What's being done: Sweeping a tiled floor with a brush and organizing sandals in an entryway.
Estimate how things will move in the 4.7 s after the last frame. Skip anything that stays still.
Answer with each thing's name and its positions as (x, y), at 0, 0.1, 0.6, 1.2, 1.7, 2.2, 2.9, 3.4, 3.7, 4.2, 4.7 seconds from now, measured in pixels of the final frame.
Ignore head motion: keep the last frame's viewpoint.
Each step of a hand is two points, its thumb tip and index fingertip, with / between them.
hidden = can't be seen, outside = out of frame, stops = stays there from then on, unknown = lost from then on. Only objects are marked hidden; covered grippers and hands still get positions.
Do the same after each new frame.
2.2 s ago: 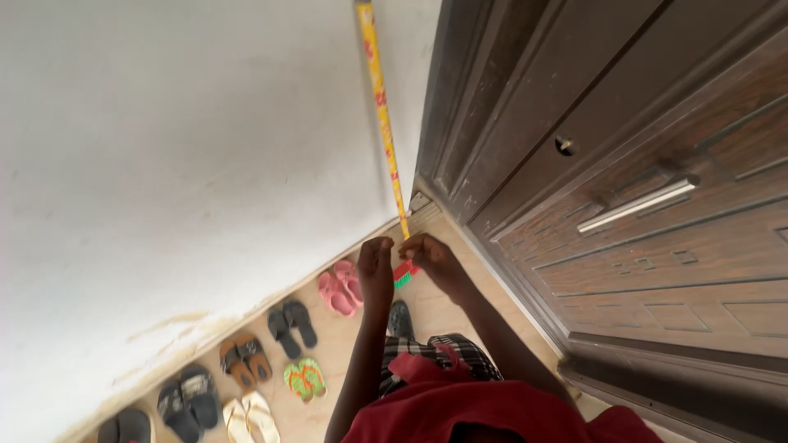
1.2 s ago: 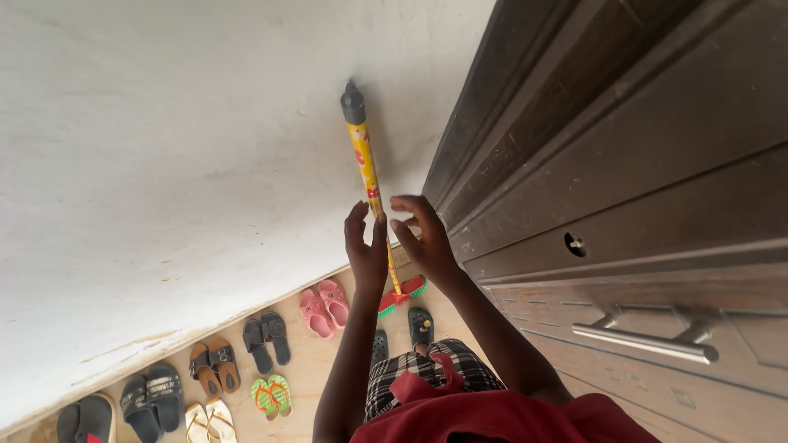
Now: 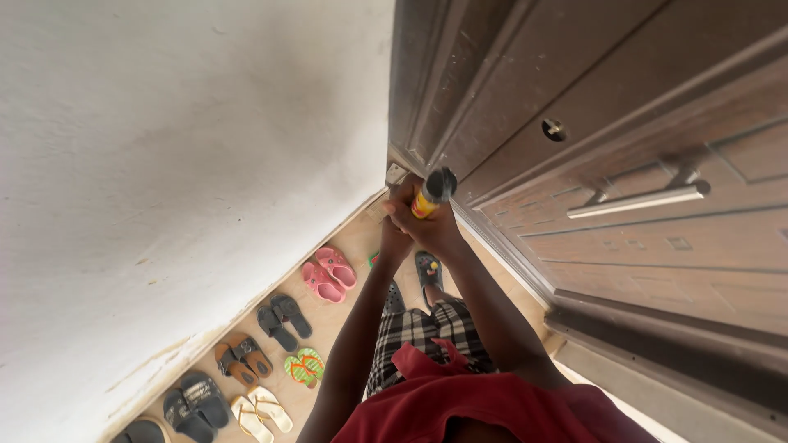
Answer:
yellow-handled broom with red and green head: (416, 214) (424, 227) (455, 264) (404, 250) (352, 176) (342, 157) (334, 152) (376, 202) (407, 247) (486, 332) (511, 355)
left hand: (424, 213)/(421, 201) (432, 220)/(428, 208) (454, 249)/(449, 235) (413, 236)/(402, 224) (359, 205)/(351, 193) (348, 196)/(334, 179) (340, 183)/(326, 163) (389, 209)/(390, 201) (417, 238)/(418, 238) (476, 300)/(473, 298) (482, 304)/(470, 309)
right hand: (386, 208)/(403, 210) (398, 222)/(412, 225) (441, 281)/(457, 278) (381, 256)/(401, 246) (333, 179)/(339, 177) (335, 166)/(340, 153) (331, 161)/(334, 146) (342, 179)/(356, 186) (388, 247)/(416, 250) (518, 382)/(540, 376) outside

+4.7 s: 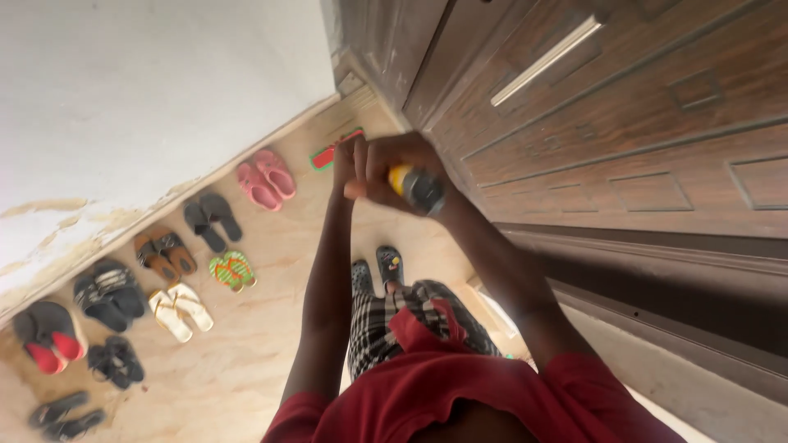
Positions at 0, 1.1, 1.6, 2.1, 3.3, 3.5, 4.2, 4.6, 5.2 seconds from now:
yellow-handled broom with red and green head: (367, 165) (341, 207) (362, 241) (358, 235) (451, 300) (475, 301) (494, 301) (501, 292) (483, 336)
left hand: (374, 152)/(361, 157) (357, 185)/(354, 189) (375, 223)/(369, 224) (379, 217)/(366, 220) (445, 273)/(439, 274) (461, 266)/(451, 270) (483, 275)/(479, 274) (487, 258)/(482, 256) (479, 304)/(475, 301)
right hand: (348, 192)/(388, 189) (302, 258)/(336, 269) (350, 272)/(389, 287) (327, 274)/(358, 293) (491, 343)/(509, 352) (554, 365)/(565, 364) (557, 347)/(577, 363) (574, 375)/(590, 391) (528, 392)/(556, 406)

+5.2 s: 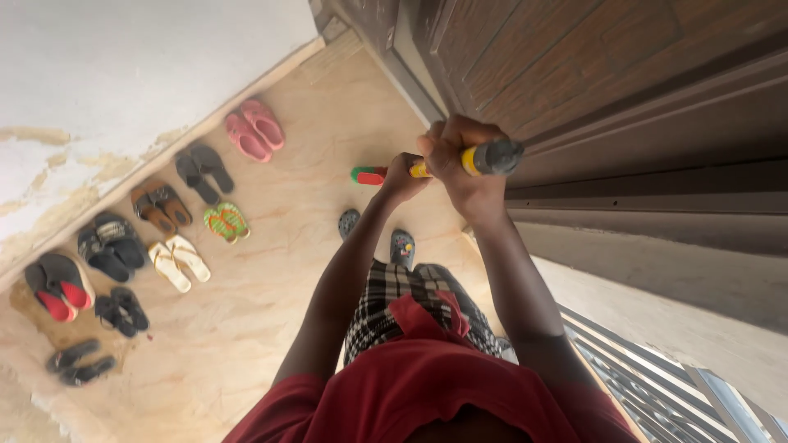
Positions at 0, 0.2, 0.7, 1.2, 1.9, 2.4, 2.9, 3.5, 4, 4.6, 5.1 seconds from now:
yellow-handled broom with red and green head: (420, 170) (416, 172) (362, 183) (325, 230) (306, 267) (292, 266) (258, 283) (185, 304) (200, 367) (202, 380) (254, 426)
left hand: (436, 175)/(433, 173) (429, 174)/(426, 174) (371, 176)/(364, 180) (352, 213)/(345, 217) (357, 241)/(348, 235) (338, 222)/(326, 229) (308, 246)/(309, 247) (221, 249)/(224, 263) (261, 311)/(248, 323) (243, 316)/(234, 327) (293, 355)/(288, 354)
right hand: (423, 141)/(460, 163) (419, 153)/(458, 171) (361, 176)/(392, 199) (317, 225)/(344, 234) (224, 323)/(262, 327) (226, 343)/(258, 343) (153, 334)/(209, 338) (111, 408)/(121, 408) outside outside outside

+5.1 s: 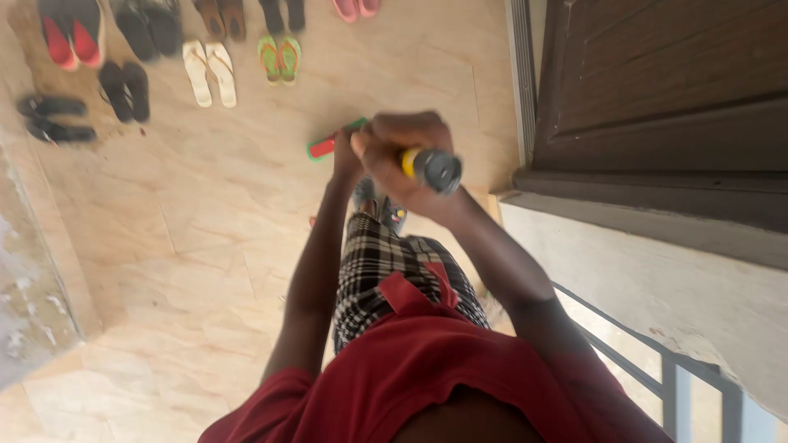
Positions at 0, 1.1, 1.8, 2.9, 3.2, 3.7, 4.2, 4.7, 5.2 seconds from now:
yellow-handled broom with red and green head: (363, 146) (307, 192) (196, 210) (85, 199) (58, 189) (68, 200) (85, 172) (31, 178) (91, 196)
green patterned flip-flop with orange straps: (289, 59) (289, 59) (289, 59) (289, 59) (30, 101) (29, 108) (277, 80) stops
left hand: (383, 140)/(375, 140) (352, 167)/(333, 172) (259, 181)/(245, 188) (161, 151)/(156, 161) (142, 143)/(138, 155) (153, 156)/(147, 166) (159, 138)/(147, 149) (141, 136)/(130, 149) (170, 166)/(159, 173)
right hand: (362, 142)/(399, 160) (235, 236)/(263, 255) (93, 271)/(132, 285) outside outside outside outside outside outside

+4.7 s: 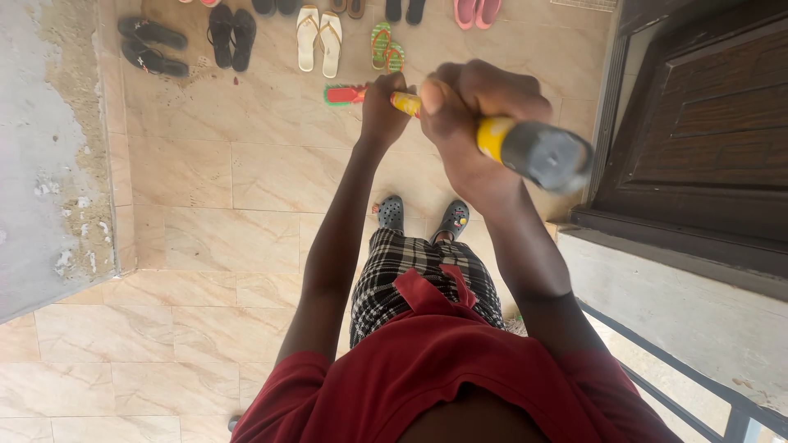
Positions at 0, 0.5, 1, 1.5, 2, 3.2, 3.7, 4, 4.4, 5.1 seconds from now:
yellow-handled broom with red and green head: (406, 103) (386, 133) (359, 153) (354, 190) (320, 180) (309, 133) (319, 137) (269, 135) (226, 143) (128, 106)
left hand: (416, 89)/(399, 98) (392, 123)/(381, 127) (375, 137)/(364, 142) (373, 168)/(360, 172) (354, 157)/(339, 156) (351, 147)/(346, 140) (358, 149)/(353, 144) (316, 136)/(311, 135) (288, 135)/(273, 136) (196, 85)/(187, 93)
right hand: (423, 87)/(469, 125) (394, 147)/(425, 170) (353, 200)/(389, 209) (349, 257)/(377, 277) (281, 212)/(307, 238) (225, 93)/(231, 127) (257, 90)/(247, 129) (189, 124)/(192, 143) (98, 137)/(121, 164) outside/(60, 171)

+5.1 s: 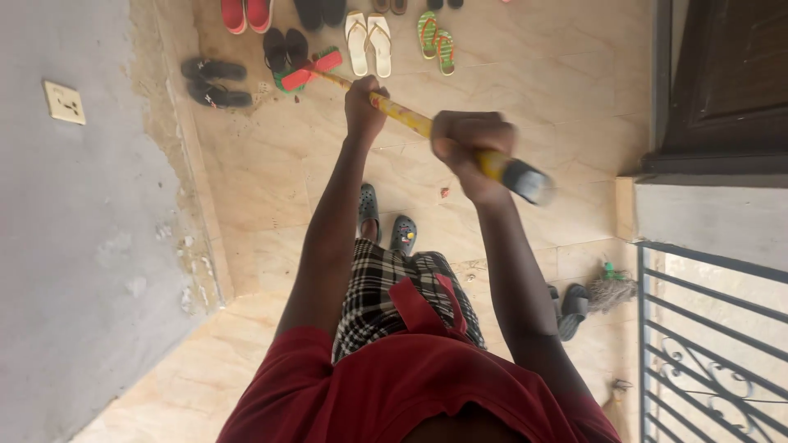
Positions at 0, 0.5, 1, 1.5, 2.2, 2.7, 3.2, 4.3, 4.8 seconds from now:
yellow-handled broom with red and green head: (394, 111) (390, 133) (370, 135) (372, 112) (373, 119) (370, 165) (325, 152) (130, 170) (111, 169)
left hand: (385, 89)/(376, 99) (387, 122)/(379, 129) (374, 126)/(370, 128) (377, 106)/(369, 107) (383, 120)/(375, 118) (380, 146)/(371, 149) (350, 124)/(334, 130) (207, 142)/(193, 146) (195, 138)/(186, 147)
right hand: (439, 143)/(477, 157) (432, 134)/(464, 140) (377, 149)/(396, 170) (385, 129)/(408, 144) (362, 99)/(395, 128) (369, 177)/(400, 198) (308, 185)/(331, 209) (7, 226)/(23, 239) outside

